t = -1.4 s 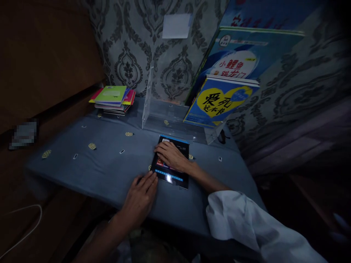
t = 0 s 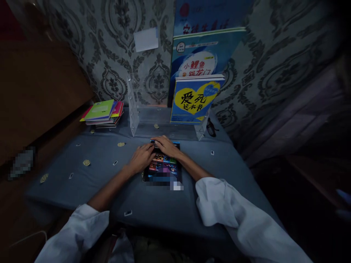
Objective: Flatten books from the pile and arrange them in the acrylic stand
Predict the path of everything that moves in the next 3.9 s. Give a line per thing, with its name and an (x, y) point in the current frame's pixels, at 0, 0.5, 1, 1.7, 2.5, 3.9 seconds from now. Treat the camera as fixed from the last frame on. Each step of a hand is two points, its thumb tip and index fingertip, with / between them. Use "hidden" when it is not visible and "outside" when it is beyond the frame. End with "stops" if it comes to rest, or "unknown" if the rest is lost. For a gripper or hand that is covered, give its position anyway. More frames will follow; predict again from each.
left hand: (154, 153)/(156, 147) (154, 148)/(157, 143) (154, 148)/(157, 144) (155, 148)/(158, 143) (174, 148)/(181, 144) (171, 158)/(177, 154)
right hand: (155, 142)/(149, 140) (158, 142)/(153, 140) (177, 146)/(169, 141) (178, 157)/(171, 150) (179, 158)/(171, 150) (176, 165)/(170, 159)

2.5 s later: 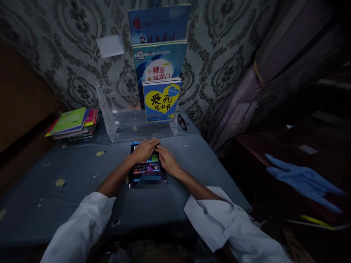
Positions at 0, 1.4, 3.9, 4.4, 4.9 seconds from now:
blue book with Earth cover and black back: (147, 163) (147, 163) hidden (151, 179) (153, 168)
left hand: (154, 147)/(160, 142) (152, 157)/(157, 152) unknown
right hand: (159, 156)/(152, 150) (157, 163)/(151, 158) unknown

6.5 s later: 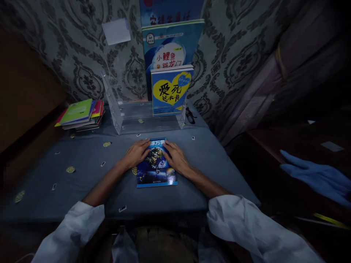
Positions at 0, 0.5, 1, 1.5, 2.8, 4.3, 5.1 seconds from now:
left hand: (149, 150)/(152, 143) (162, 145)/(167, 141) (162, 145)/(168, 140) (160, 146)/(165, 142) (160, 150)/(166, 146) (169, 184)/(171, 172) (167, 172)/(168, 160)
right hand: (162, 151)/(159, 144) (163, 151)/(159, 144) (164, 150)/(161, 143) (163, 150)/(162, 142) (165, 156)/(160, 146) (171, 188)/(166, 171) (169, 170)/(164, 159)

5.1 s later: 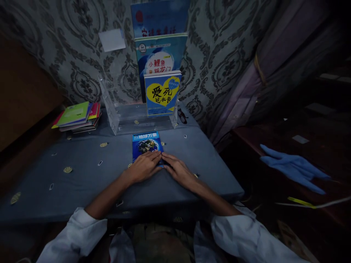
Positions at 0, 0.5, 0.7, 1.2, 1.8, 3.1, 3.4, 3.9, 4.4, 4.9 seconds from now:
left hand: (162, 168)/(163, 157) (161, 166)/(163, 158) (159, 167)/(164, 160) (158, 176)/(165, 166) (158, 177)/(164, 167) (142, 178)/(148, 169) (135, 180)/(141, 170) (131, 183)/(137, 171) stops
right hand: (164, 167)/(159, 156) (164, 168)/(158, 157) (165, 171)/(158, 161) (167, 179)/(160, 166) (165, 180)/(158, 168) (145, 183)/(142, 170) (138, 185)/(134, 172) (140, 180)/(131, 176) (138, 174)/(136, 176) (139, 169)/(128, 170)

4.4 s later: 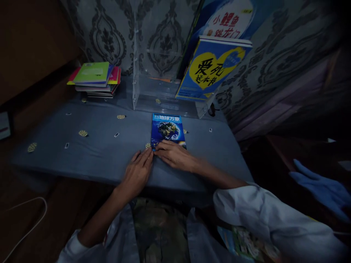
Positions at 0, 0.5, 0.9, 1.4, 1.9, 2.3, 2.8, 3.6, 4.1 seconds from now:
blue book with Earth cover and black back: (168, 131) (168, 131) (168, 131) (168, 131) (168, 131) (168, 131) (169, 134) (170, 135) (180, 126)
left hand: (149, 163)/(155, 153) (150, 163)/(155, 153) (149, 164)/(156, 152) (147, 164)/(155, 153) (148, 164)/(156, 153) (149, 163)/(156, 153) (156, 147)/(158, 138) (164, 124)/(161, 119) (168, 116)/(163, 109)
right hand: (157, 155)/(153, 156) (159, 151)/(146, 149) (159, 139)/(148, 139) (162, 121)/(151, 119) (161, 119)/(152, 115) (165, 122)/(161, 116) (173, 136)/(169, 127) (175, 137)/(175, 123) (191, 125)/(187, 124)

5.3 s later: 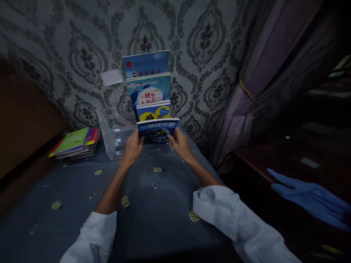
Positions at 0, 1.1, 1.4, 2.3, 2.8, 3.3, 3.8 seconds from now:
left hand: (142, 137)/(144, 133) (145, 141)/(143, 141) (145, 141)/(143, 141) (146, 142)/(143, 143) (145, 141)/(141, 137) (145, 142)/(139, 133) (146, 143)/(138, 133)

